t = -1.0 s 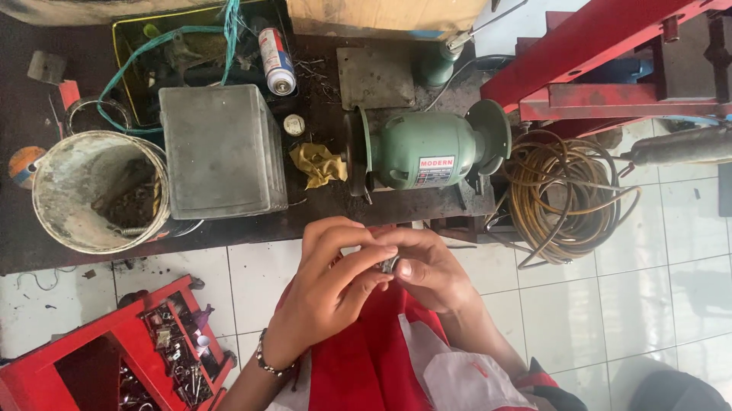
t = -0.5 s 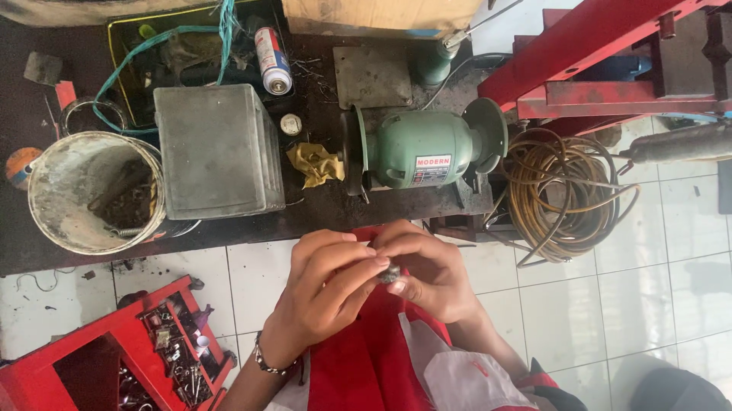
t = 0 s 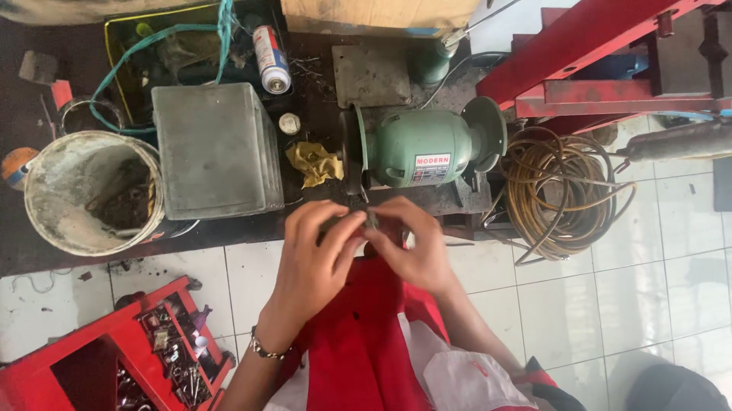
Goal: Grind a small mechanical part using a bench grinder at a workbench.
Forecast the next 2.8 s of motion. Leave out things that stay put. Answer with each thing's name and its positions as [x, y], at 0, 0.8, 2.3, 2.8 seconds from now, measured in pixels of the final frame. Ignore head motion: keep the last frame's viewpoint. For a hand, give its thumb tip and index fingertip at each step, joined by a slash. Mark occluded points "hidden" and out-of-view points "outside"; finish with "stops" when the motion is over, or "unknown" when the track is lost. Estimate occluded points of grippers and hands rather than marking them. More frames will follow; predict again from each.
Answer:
small dark metal part: [372, 218] [363, 199] stops
left hand: [357, 246]/[362, 223] [343, 254]/[336, 226] [336, 240]/[322, 208] [335, 241]/[320, 208]
right hand: [370, 234]/[372, 213] [365, 207]/[369, 196] stops

